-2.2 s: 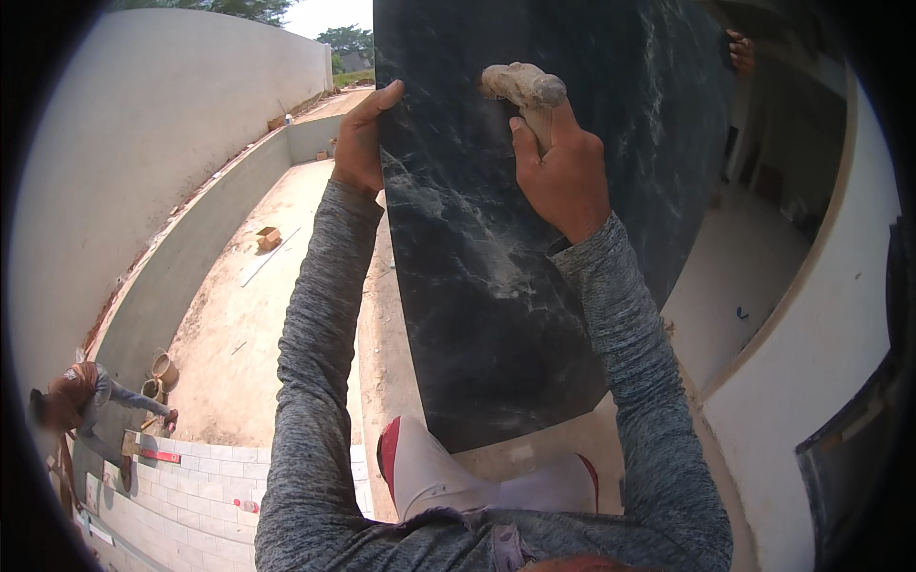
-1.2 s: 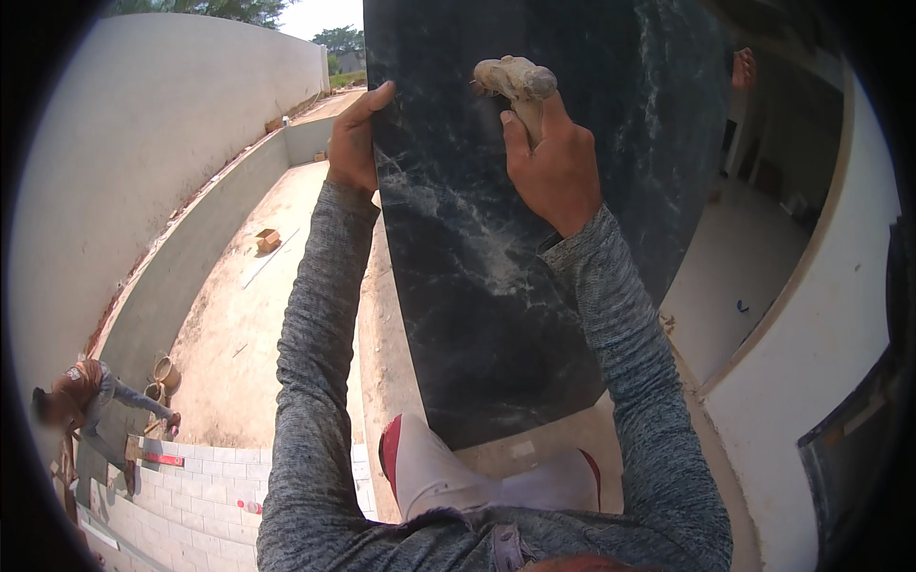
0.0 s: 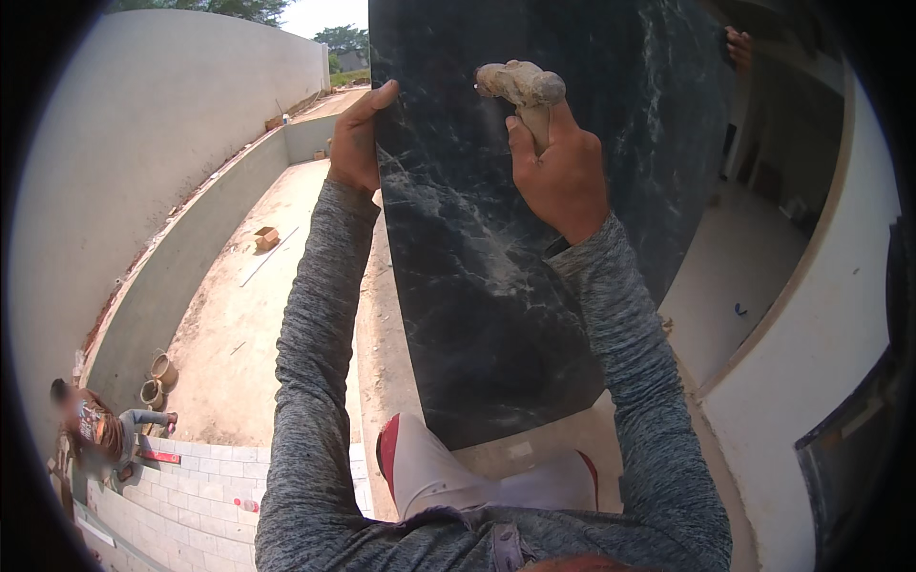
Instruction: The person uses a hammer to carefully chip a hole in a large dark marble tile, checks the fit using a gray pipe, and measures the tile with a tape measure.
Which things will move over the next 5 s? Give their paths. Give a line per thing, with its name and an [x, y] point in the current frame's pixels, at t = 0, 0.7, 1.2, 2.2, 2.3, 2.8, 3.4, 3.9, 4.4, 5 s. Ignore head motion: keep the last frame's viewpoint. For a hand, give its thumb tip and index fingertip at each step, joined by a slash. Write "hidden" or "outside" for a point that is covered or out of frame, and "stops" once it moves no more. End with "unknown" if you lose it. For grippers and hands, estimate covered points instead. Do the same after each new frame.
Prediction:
ball-peen hammer: [527, 96] [606, 169] [626, 427] [579, 517] hidden hidden hidden hidden hidden hidden
gray PVC pipe tee: hidden hidden hidden [631, 487] [631, 487] [619, 484] [655, 241] [516, 85] [510, 78] [509, 80]
left hand: [385, 84]/[422, 81] [377, 86]/[415, 74] [355, 92]/[399, 74] [416, 114]/[455, 124] [408, 114]/[446, 123] [335, 97]/[379, 85] [340, 88]/[392, 79] [362, 83]/[416, 75] [375, 81]/[425, 72] [387, 84]/[427, 79]
right hand: [513, 124]/[534, 119] [579, 193]/[592, 169] [614, 437]/[623, 430] [581, 517]/[585, 519] [598, 505]/[608, 506] [613, 484]/[624, 484] [661, 259]/[670, 236] [510, 99]/[531, 68] [500, 96]/[523, 63] [499, 98]/[522, 68]

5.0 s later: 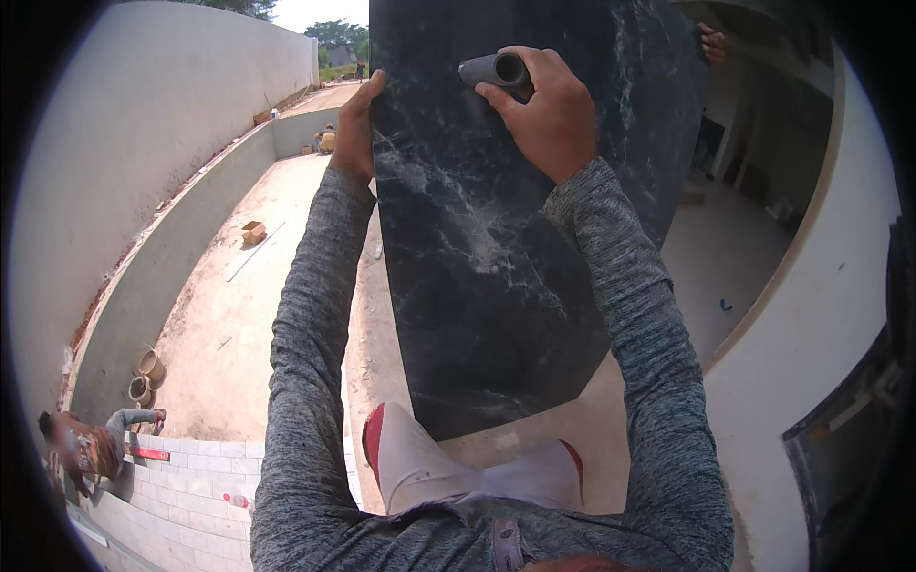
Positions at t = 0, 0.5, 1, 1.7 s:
gray PVC pipe tee: [494, 70] [489, 69] [628, 232] [594, 531]
left hand: [379, 72]/[416, 68] [377, 73]/[412, 70] [374, 81]/[405, 75] [353, 91]/[366, 89]
right hand: [484, 86]/[507, 58] [477, 84]/[505, 60] [626, 250]/[651, 237] [600, 530]/[595, 523]

